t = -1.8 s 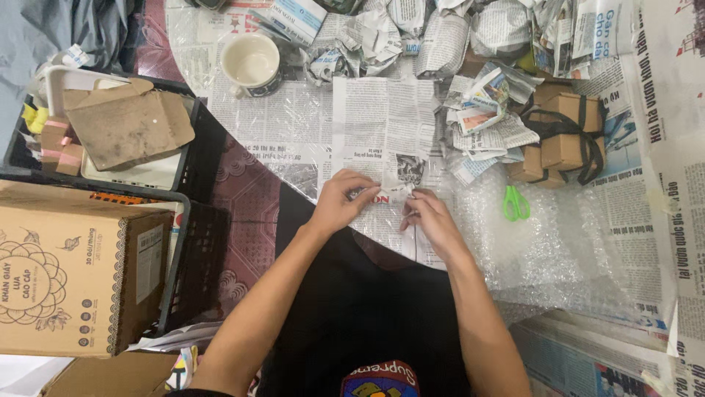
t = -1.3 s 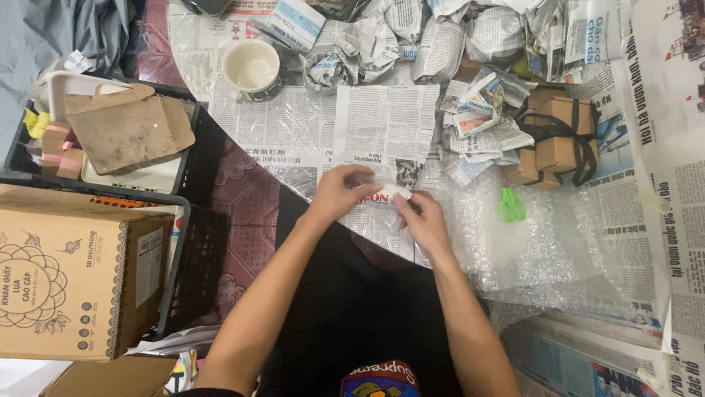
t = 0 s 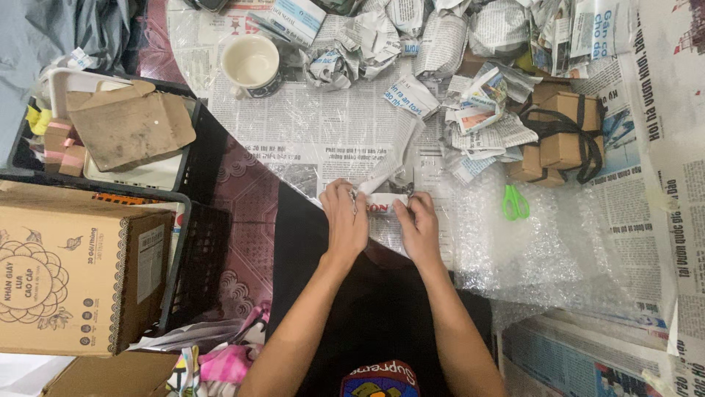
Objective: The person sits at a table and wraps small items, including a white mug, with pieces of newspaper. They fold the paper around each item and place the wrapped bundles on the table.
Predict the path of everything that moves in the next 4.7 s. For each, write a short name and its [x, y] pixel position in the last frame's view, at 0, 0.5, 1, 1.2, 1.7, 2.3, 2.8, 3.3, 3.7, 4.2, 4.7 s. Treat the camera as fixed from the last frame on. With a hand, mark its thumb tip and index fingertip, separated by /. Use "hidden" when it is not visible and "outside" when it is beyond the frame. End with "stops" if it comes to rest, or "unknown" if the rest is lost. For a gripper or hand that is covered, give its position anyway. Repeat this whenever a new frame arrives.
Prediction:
newspaper sheet with red lettering: [390, 182] [384, 175] [382, 182] [380, 184] [378, 186] [378, 180] [380, 180] [375, 180] [378, 183] [399, 198] [392, 205]
left hand: [361, 196]/[355, 190] [365, 192]/[356, 194] [361, 216]/[355, 200] [352, 216]/[356, 201] [342, 210]/[354, 200] [349, 210]/[353, 191] [359, 211]/[352, 183] [352, 217]/[365, 194] [355, 219]/[368, 191] [356, 211]/[363, 197] [355, 208]/[360, 198]
right hand: [396, 205]/[401, 209] [395, 203]/[396, 204] [394, 203]/[397, 205] [393, 202]/[397, 207] [393, 203]/[396, 209] [390, 202]/[394, 209] [389, 207]/[403, 180] [394, 211]/[384, 197] [395, 211]/[388, 192] [393, 210]/[404, 174] [401, 213]/[402, 203]

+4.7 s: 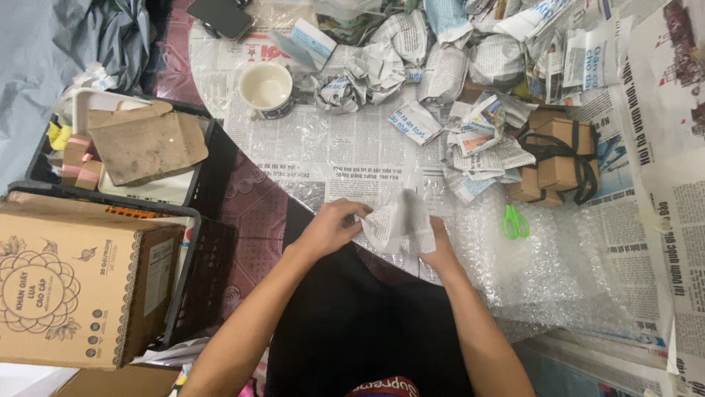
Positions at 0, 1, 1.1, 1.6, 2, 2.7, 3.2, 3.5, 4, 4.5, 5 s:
newspaper sheet with red lettering: [398, 223] [390, 196] [387, 196] [375, 194] [394, 193] [391, 208] [393, 219] [390, 222] [392, 223] [392, 226] [394, 229]
left hand: [362, 224]/[367, 215] [366, 195]/[369, 192] [361, 189]/[367, 192] [354, 198]/[358, 200] [371, 219]/[369, 197] [385, 235]/[385, 215] [381, 232]/[383, 217] [380, 231]/[387, 223] [391, 227]/[395, 222] [392, 241]/[394, 223] [390, 238]/[393, 224]
right hand: [406, 231]/[408, 221] [391, 229]/[402, 204] [389, 229]/[394, 212] [397, 224]/[399, 209] [412, 207]/[409, 207] [411, 220]/[411, 204] [404, 239]/[415, 214] [405, 238]/[411, 224] [412, 238]/[415, 210] [413, 233]/[411, 212] [405, 241]/[408, 222]

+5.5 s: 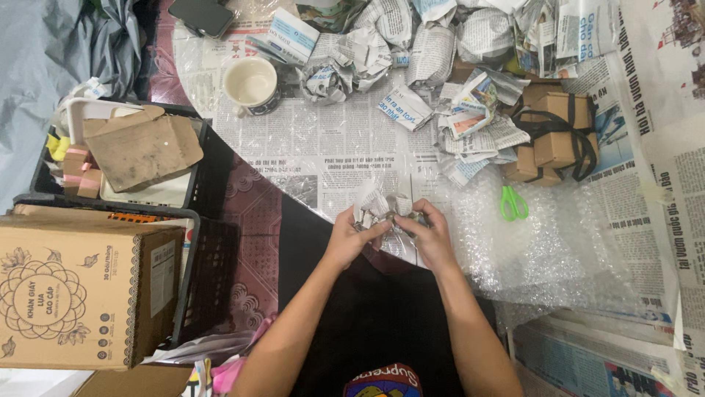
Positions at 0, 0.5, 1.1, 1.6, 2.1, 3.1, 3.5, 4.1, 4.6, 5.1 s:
newspaper sheet with red lettering: [387, 214] [396, 220] [398, 224] [405, 226] [396, 221] [390, 211] [381, 222] [384, 224] [380, 236] [384, 235]
left hand: [388, 224]/[384, 214] [391, 219]/[387, 206] [390, 212]/[385, 218] [408, 234]/[396, 226] [385, 194]/[383, 209] [360, 179]/[370, 204] [363, 189]/[379, 205] [375, 204]/[378, 215] [377, 214]/[380, 222] [363, 210]/[353, 231]
right hand: [399, 218]/[406, 211] [411, 219]/[411, 218] [403, 221]/[404, 218] [414, 212]/[420, 229] [388, 222]/[391, 201] [384, 228]/[399, 185] [379, 216]/[382, 194] [375, 246]/[401, 215] [377, 253]/[385, 239] [375, 247]/[392, 229]

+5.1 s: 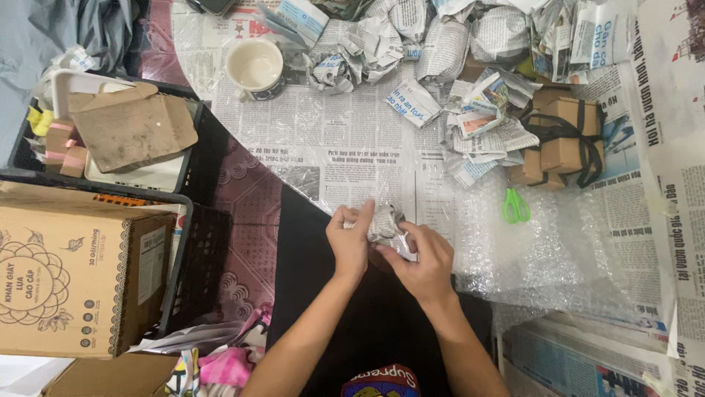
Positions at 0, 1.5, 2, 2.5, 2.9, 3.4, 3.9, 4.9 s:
newspaper sheet with red lettering: [389, 232] [403, 240] [395, 250] [392, 249] [397, 247] [396, 234] [390, 179] [389, 19]
left hand: [368, 205]/[356, 226] [401, 251]/[404, 223] [412, 250]/[396, 244] [410, 227]/[392, 246] [415, 227]/[401, 232] [413, 222]/[391, 228] [392, 181]/[390, 162] [370, 31]/[359, 3]
right hand: [380, 243]/[399, 226] [404, 240]/[413, 242] [395, 265]/[423, 248] [387, 267]/[409, 244] [401, 254]/[406, 245] [401, 235]/[408, 218] [382, 187]/[386, 162] [383, 6]/[389, 2]

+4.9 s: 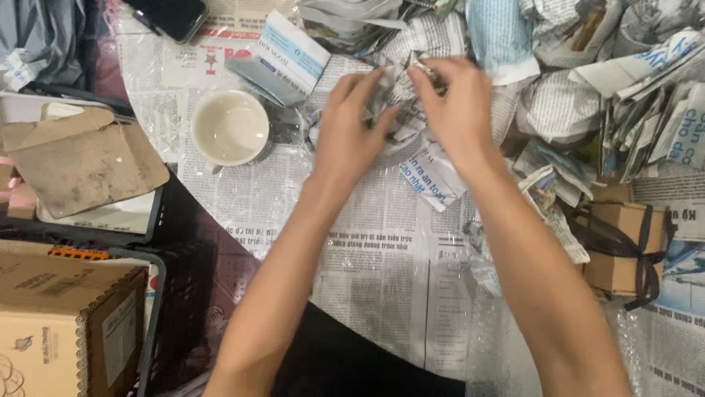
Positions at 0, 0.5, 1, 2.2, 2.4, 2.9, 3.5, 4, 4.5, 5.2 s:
newspaper sheet with red lettering: [419, 79] [398, 88] stops
small white cup with blue pattern: hidden hidden hidden outside outside [348, 190] [382, 265] [396, 285] stops
newspaper strip with blue lettering: [434, 176] [434, 176] [434, 176] [434, 176] [434, 176] [434, 176] [422, 171] [424, 201] [423, 248] [395, 300]
left hand: [393, 111]/[379, 70] [323, 191]/[328, 176] [320, 188]/[322, 166] outside outside [348, 232]/[344, 215] [385, 312]/[381, 299] [405, 337]/[392, 316] [386, 330]/[366, 285] [381, 319]/[347, 340]
right hand: [414, 72]/[422, 61] [361, 169]/[358, 151] [353, 202]/[359, 170] [347, 198]/[361, 164] [350, 197]/[361, 163] [378, 196]/[381, 176] [428, 211]/[435, 191] [437, 244]/[454, 222] [454, 282]/[449, 270] [406, 355]/[426, 333]

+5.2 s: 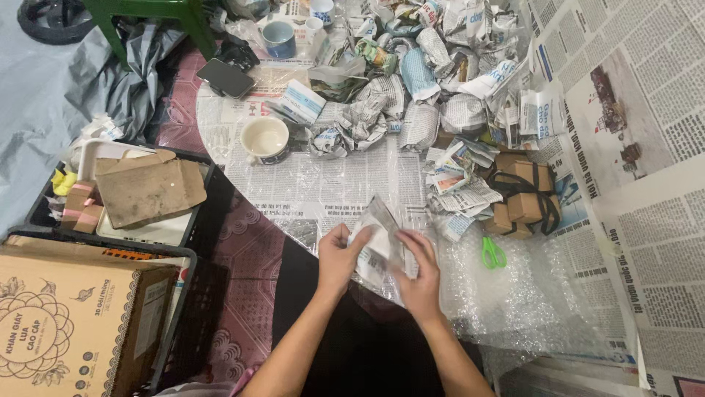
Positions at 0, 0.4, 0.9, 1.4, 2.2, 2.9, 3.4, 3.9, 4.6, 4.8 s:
small white cup with blue pattern: [383, 232] [383, 232] [383, 232] [383, 232] [375, 218] stops
newspaper strip with blue lettering: [380, 240] [376, 200] [388, 161] [387, 161] [377, 188] [391, 190] [361, 219] [365, 198] [365, 209] [367, 211]
left hand: [368, 230]/[345, 248] [346, 223]/[342, 225] [357, 200]/[348, 171] [361, 215]/[357, 200] [362, 240]/[340, 212] [353, 238]/[335, 220] [353, 254]/[348, 230] [363, 243]/[363, 234] [362, 241]/[348, 206] [360, 242]/[341, 210]
right hand: [388, 260]/[399, 237] [421, 185]/[418, 183] [391, 164]/[432, 139] [381, 232]/[388, 190] [376, 236]/[377, 191] [372, 240]/[366, 195] [365, 233]/[372, 198] [371, 252]/[378, 198] [372, 229]/[374, 205] [371, 223]/[374, 205]

